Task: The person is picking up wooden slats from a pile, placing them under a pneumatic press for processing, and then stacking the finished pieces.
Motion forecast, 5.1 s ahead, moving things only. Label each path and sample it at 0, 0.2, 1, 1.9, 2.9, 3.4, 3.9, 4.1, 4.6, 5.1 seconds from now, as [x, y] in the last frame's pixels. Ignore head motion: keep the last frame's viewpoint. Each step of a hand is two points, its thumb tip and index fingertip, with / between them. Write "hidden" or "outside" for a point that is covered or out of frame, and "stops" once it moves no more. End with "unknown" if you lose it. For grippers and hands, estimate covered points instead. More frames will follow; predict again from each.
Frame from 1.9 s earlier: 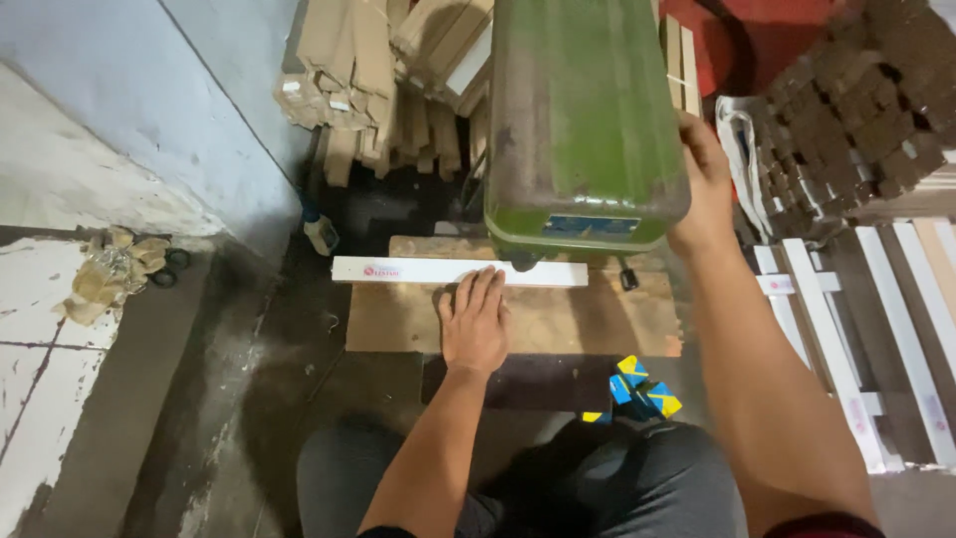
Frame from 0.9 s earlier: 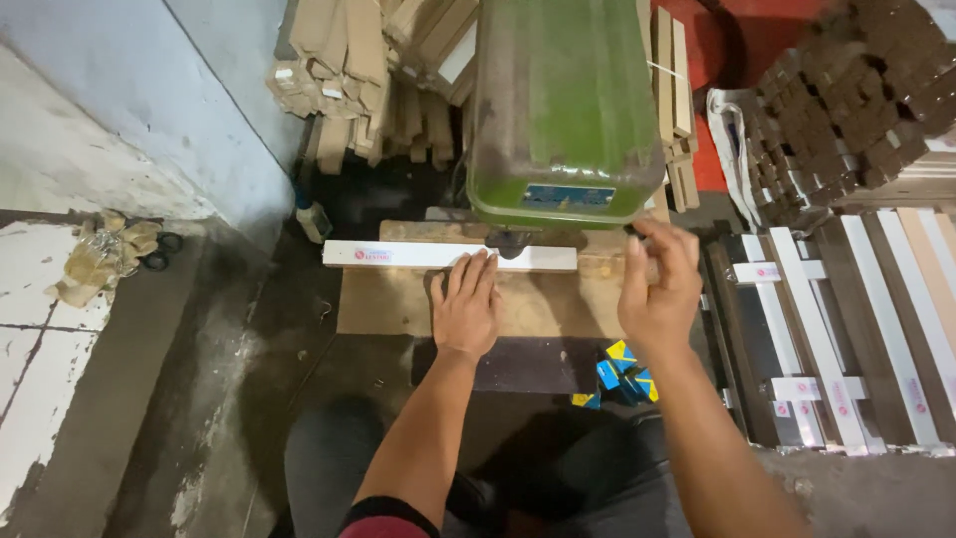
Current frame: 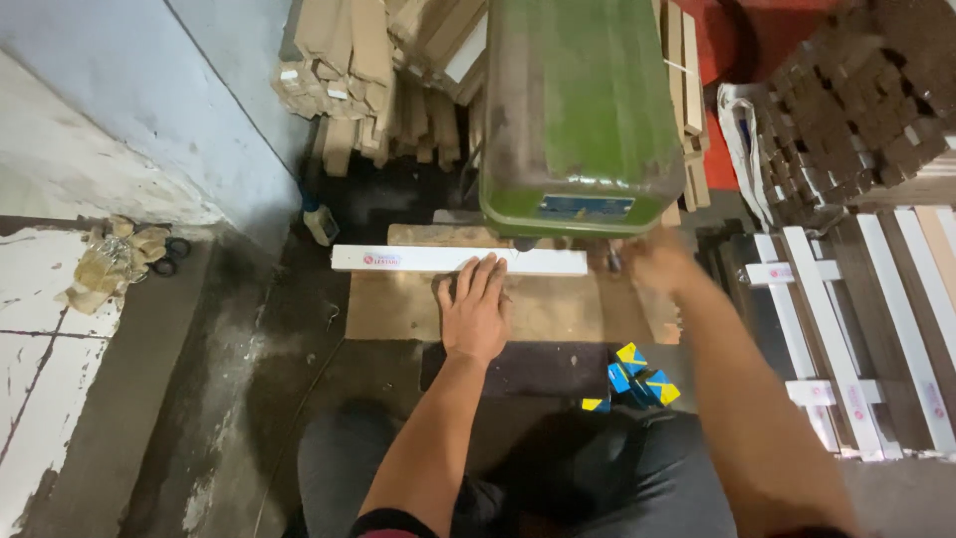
stacked white-faced wooden slats: [459, 260] [458, 260] [404, 260] stops
press feed handle with black knobs: [615, 254] [621, 257] [620, 260] [617, 260] [631, 239] [642, 239] [644, 236] [665, 211] [643, 234] [621, 262]
left hand: [501, 296]/[504, 265] [502, 292]/[501, 264] [299, 274]/[275, 267] [506, 294]/[505, 262] [498, 295]/[503, 261] stops
right hand: [626, 252]/[617, 251] [608, 275]/[607, 278] [532, 268]/[528, 269] [627, 258]/[617, 279] [666, 140]/[653, 105] [649, 271]/[648, 234] [650, 254]/[648, 228] [664, 208]/[666, 187] [655, 124]/[645, 124] [605, 268]/[589, 272]

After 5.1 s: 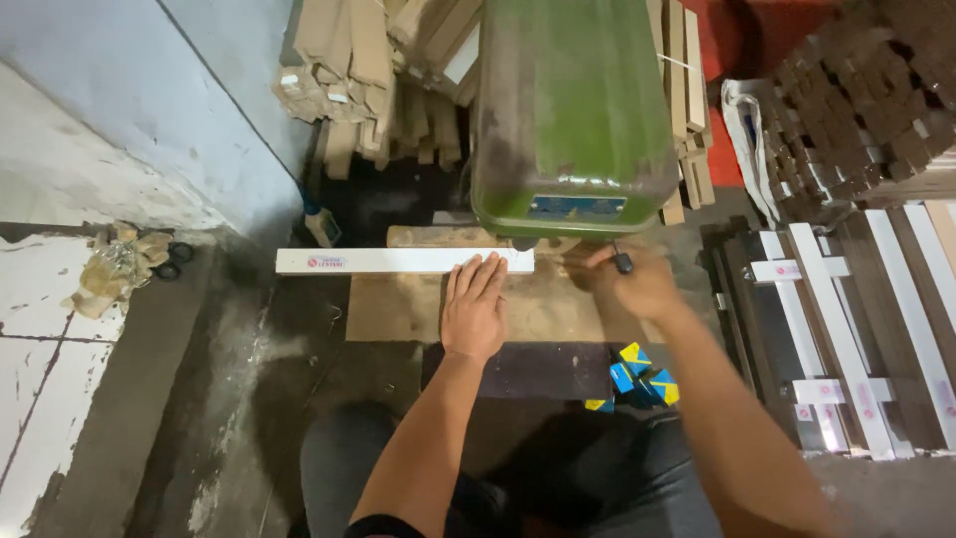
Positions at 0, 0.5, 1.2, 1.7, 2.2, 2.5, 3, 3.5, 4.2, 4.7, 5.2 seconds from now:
stacked white-faced wooden slats: [405, 262] [404, 257] [561, 285] [589, 266] [590, 267] [594, 267] [591, 267] [589, 261] [591, 260] [592, 263] [548, 280]
press feed handle with black knobs: [621, 259] [617, 257] [617, 257] [617, 257] [605, 254] [641, 245] [609, 255] [614, 259] [639, 250] [618, 259] [618, 259]
left hand: [499, 295]/[504, 261] [339, 253]/[275, 253] [463, 292]/[446, 270] [490, 275]/[488, 249] [487, 279]/[493, 252] [488, 279]/[495, 252] [487, 278]/[501, 256] [485, 272]/[496, 253] [489, 270]/[497, 253] [489, 272]/[498, 254] [463, 285]/[464, 261]
right hand: [605, 265]/[589, 269] [538, 266]/[539, 267] [686, 284]/[683, 288] [684, 277]/[709, 260] [607, 261]/[604, 264] [602, 247]/[605, 266] [613, 252]/[614, 276] [621, 251]/[616, 271] [603, 243]/[608, 251] [653, 276]/[629, 267] [669, 303]/[670, 268]

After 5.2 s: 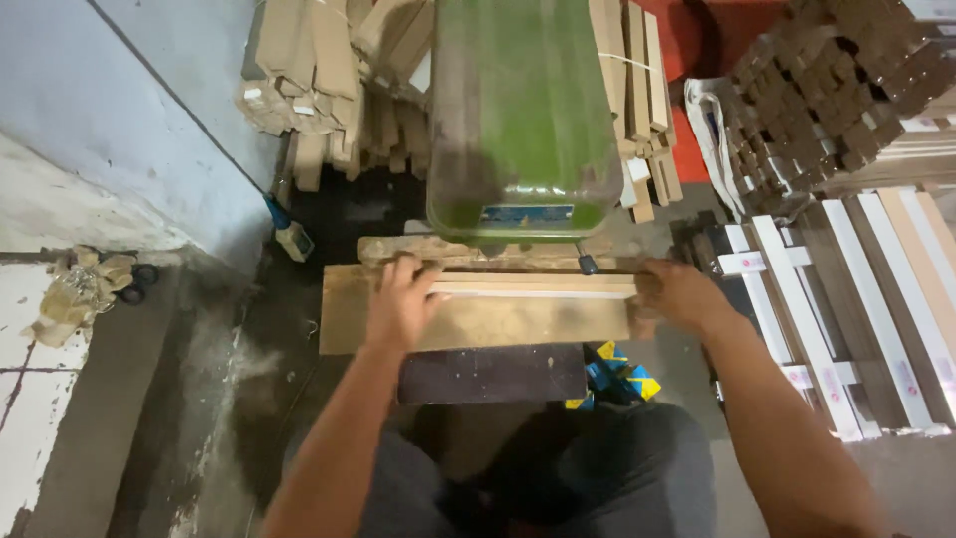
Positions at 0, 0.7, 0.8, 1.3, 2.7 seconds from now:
stacked white-faced wooden slats: [523, 284] [403, 273] stops
left hand: [439, 293]/[439, 269] [436, 286]/[441, 253] [469, 287]/[468, 254] [477, 282]/[470, 256] [476, 275]/[470, 252]
right hand: [642, 300]/[642, 266] [508, 285]/[523, 258] [509, 285]/[526, 256] [512, 285]/[529, 256] [582, 253]/[582, 276]

